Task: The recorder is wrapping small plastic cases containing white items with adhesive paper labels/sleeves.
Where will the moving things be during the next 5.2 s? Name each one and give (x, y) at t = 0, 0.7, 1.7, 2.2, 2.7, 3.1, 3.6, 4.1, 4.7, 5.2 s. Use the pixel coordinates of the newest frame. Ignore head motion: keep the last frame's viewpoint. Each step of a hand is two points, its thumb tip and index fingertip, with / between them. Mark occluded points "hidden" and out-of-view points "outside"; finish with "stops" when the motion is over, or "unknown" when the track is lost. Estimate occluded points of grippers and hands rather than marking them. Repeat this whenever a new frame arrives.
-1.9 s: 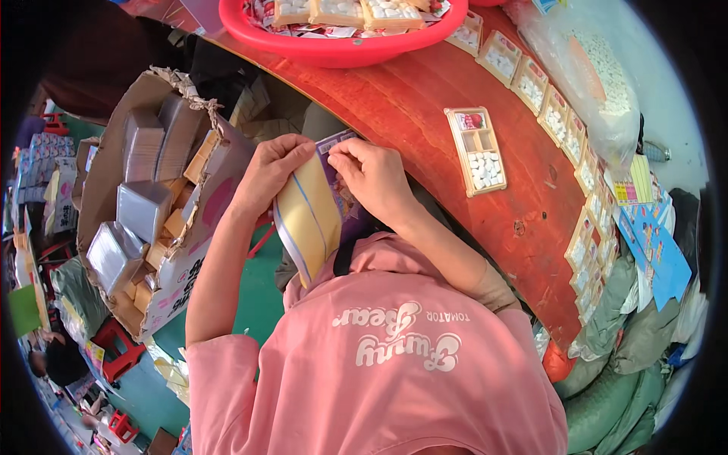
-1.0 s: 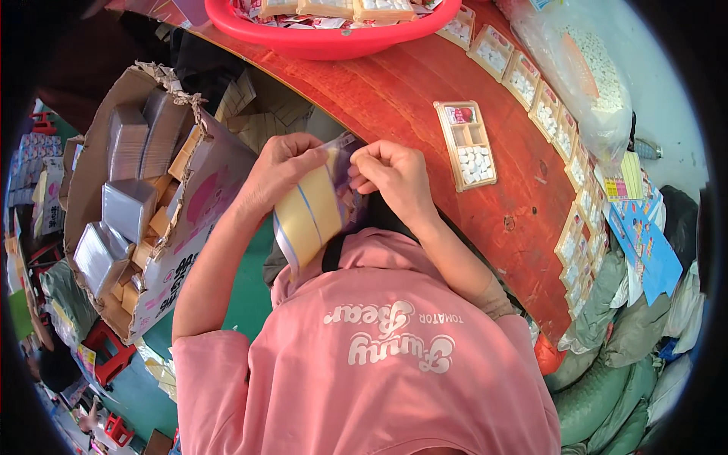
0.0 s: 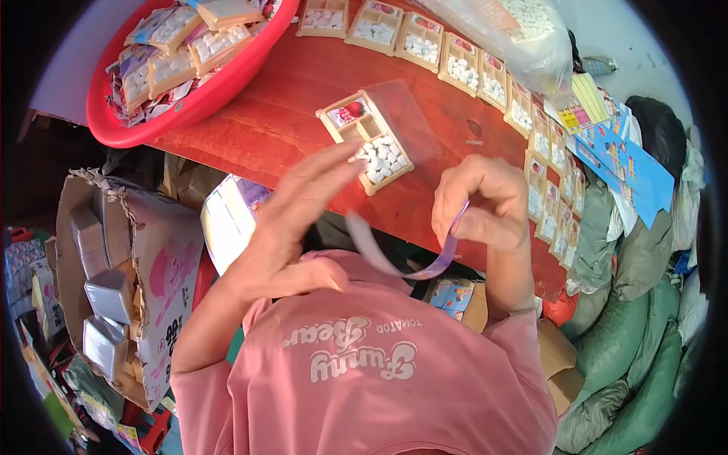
purple adhesive label: (415, 271) (411, 171) (256, 151) (341, 162) (368, 126) (367, 130) (302, 201) (294, 204) (287, 202) (259, 207)
beige candy case: (365, 141) (365, 141) (359, 141) (365, 145) (365, 145) (365, 145) (304, 209) (289, 216) (281, 215) (261, 227)
clear plastic lid: (403, 122) (403, 122) (362, 140) (364, 145) (364, 145) (364, 145) (304, 208) (291, 215) (283, 214) (258, 227)
left hand: (354, 279)/(352, 168) (398, 221)/(395, 214) (252, 195)/(268, 192) (321, 201)/(329, 205) (326, 146)/(326, 155) (335, 147)/(326, 140) (274, 220)/(261, 216) (268, 220)/(268, 219) (265, 221)/(268, 200) (252, 229)/(273, 204)
right hand: (447, 213)/(451, 199) (470, 132)/(462, 118) (366, 174)/(382, 136) (395, 138)/(389, 104) (405, 101)/(406, 97) (393, 112)/(397, 108) (329, 175)/(337, 163) (316, 180)/(325, 168) (312, 169)/(310, 173) (262, 198)/(277, 212)

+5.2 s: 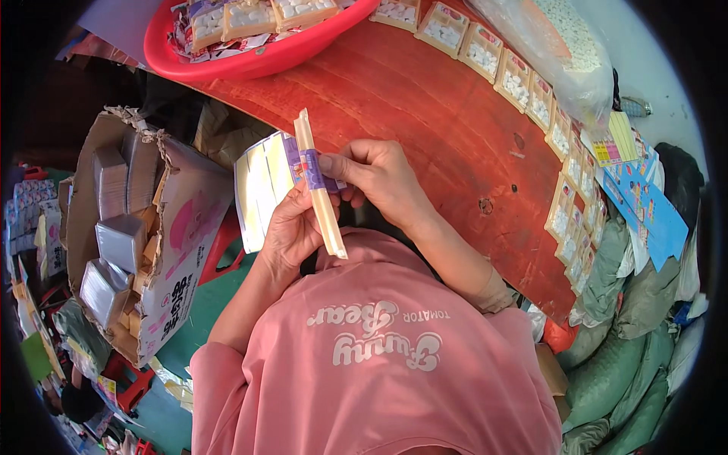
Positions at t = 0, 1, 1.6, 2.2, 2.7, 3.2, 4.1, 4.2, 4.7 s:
yellow label backing sheet: (266, 182) (266, 182) (266, 182) (266, 182) (266, 182) (263, 213) (270, 231) (272, 231) (271, 221)
purple adhesive label: (312, 169) (280, 167) hidden hidden hidden hidden hidden hidden hidden
beige candy case: (318, 185) (282, 176) outside hidden hidden hidden hidden hidden hidden
beige candy case: (561, 208) (561, 208) (561, 208) (557, 202) (459, 147) (420, 130) stops
purple adhesive label: hidden hidden hidden hidden hidden (278, 196) (297, 196) stops
left hand: (298, 190)/(322, 171) (283, 168)/(318, 169) outside outside (289, 149)/(264, 106) (254, 160)/(252, 161) (273, 174)/(275, 168) (273, 174)/(273, 172) (269, 166)/(271, 174)
right hand: (321, 159)/(330, 178) (302, 149)/(322, 154) (412, 161)/(409, 169) (541, 202)/(562, 202) (445, 170)/(475, 144) (300, 168)/(300, 153) (289, 162)/(293, 163) (296, 164)/(297, 167) (302, 173)/(299, 164)

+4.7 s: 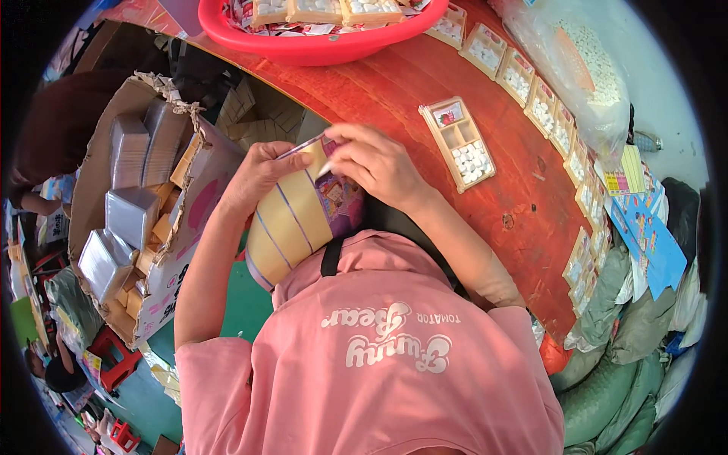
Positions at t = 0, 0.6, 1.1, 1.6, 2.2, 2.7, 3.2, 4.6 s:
yellow label backing sheet: (301, 213) (300, 187) stops
beige candy case: (458, 143) (458, 143) (458, 143) (458, 143) (380, 177) (402, 171) (410, 173) (340, 171)
purple adhesive label: (333, 188) (460, 250) (468, 133) (454, 132) (379, 180) (400, 167) (410, 164) (342, 154)
left hand: (307, 157)/(306, 166) (437, 230)/(434, 152) (426, 139)/(419, 122) (419, 141)/(410, 126) (339, 181)/(335, 177) (361, 168)/(357, 164) (392, 173)/(383, 183) (329, 167)/(360, 171)
right hand: (341, 168)/(341, 159) (502, 225)/(516, 213) (491, 112)/(499, 108) (470, 119)/(485, 113) (404, 163)/(426, 149) (430, 147)/(450, 141) (431, 145)/(449, 142) (355, 155)/(365, 165)

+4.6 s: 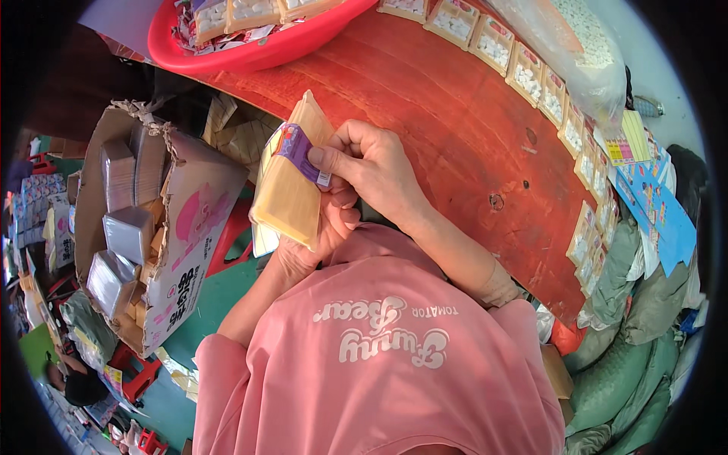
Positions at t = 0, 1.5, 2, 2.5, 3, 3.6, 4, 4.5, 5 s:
yellow label backing sheet: (266, 193) (266, 193) (266, 193) (266, 193) (266, 193) (266, 193) (295, 187) (260, 219) (267, 227)
beige candy case: (293, 173) (298, 152) outside hidden hidden hidden (217, 21) stops
purple adhesive label: (300, 154) (304, 133) hidden hidden hidden hidden (200, 23) stops
beige candy case: (581, 234) (581, 234) (581, 234) (581, 234) (556, 218) (442, 134) (441, 123) stops
beige candy case: (588, 258) (588, 258) (588, 258) (588, 258) (569, 242) (484, 146) (493, 138) stops
beige candy case: (593, 276) (593, 276) (593, 276) (593, 276) (581, 258) (526, 156) (528, 145) stops
left hand: (294, 167)/(324, 167) (285, 144)/(320, 171) outside/(207, 14) (147, 38)/(207, 64) (337, 98)/(338, 137) (290, 153)/(282, 144) (291, 161)/(270, 140) (251, 158)/(256, 161) (270, 164)/(270, 160)
right hand: (311, 153)/(326, 161) (328, 145)/(332, 135) (406, 143)/(412, 141) (592, 216)/(606, 218) (584, 245)/(592, 250) (518, 141)/(539, 136) (445, 132)/(454, 106) (276, 172)/(279, 168) (286, 158)/(287, 168)

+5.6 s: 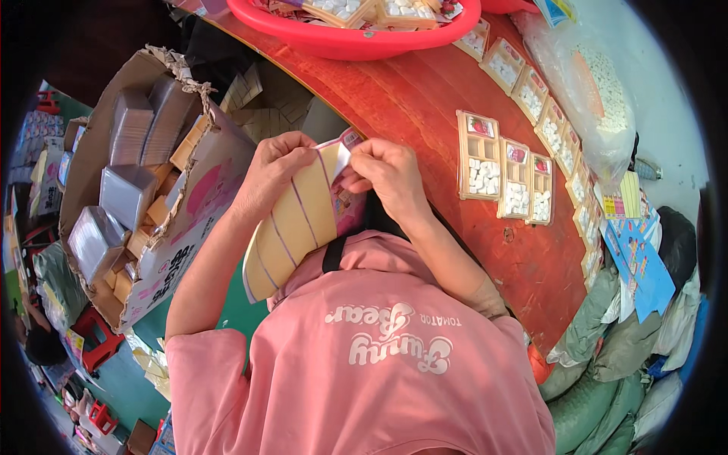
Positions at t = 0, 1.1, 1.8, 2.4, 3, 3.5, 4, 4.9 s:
yellow label backing sheet: (300, 216) (358, 175) stops
beige candy case: (479, 156) (479, 156) (457, 159) (442, 167) (442, 167) (412, 175) (404, 180) (408, 180)
pink adhesive label: (340, 176) (471, 292) (482, 309) (435, 179) (430, 155) (394, 166) (389, 173) (396, 175)
left hand: (317, 152)/(318, 158) (366, 142)/(378, 108) (452, 186)/(468, 150) (426, 136)/(438, 143) (415, 151)/(402, 141) (376, 159)/(363, 156) (363, 159)/(358, 159) (382, 168)/(381, 170)
right hand: (352, 161)/(349, 168) (529, 289)/(544, 281) (540, 292)/(550, 281) (508, 171)/(510, 163) (472, 154)/(485, 155) (437, 163)/(458, 164) stops

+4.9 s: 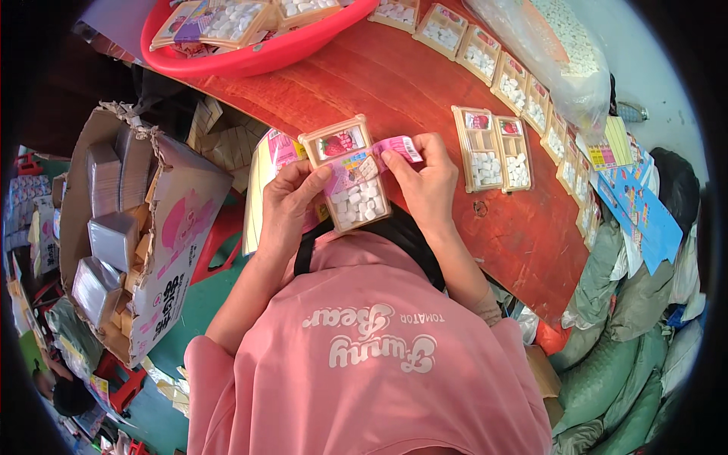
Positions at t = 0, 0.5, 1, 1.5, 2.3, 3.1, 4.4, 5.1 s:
beige candy case: (347, 175) (343, 170) (306, 171) (294, 164) (294, 168) (314, 150) (347, 152) (340, 152)
pink adhesive label: (355, 168) (336, 156) (298, 155) (289, 149) (279, 158) (319, 143) (344, 146) (345, 148)
left hand: (323, 169)/(326, 170) (305, 158)/(328, 148) (293, 157)/(318, 151) (281, 142)/(312, 137) (280, 143)/(307, 130) (280, 138)/(306, 118) (300, 135)/(340, 119) (303, 145)/(343, 122)
right hand: (385, 152)/(405, 147) (370, 142)/(364, 147) (314, 152)/(324, 166) (305, 157)/(320, 165) (296, 162)/(316, 156) (325, 167)/(333, 149) (385, 150)/(385, 139) (379, 148)/(382, 141)

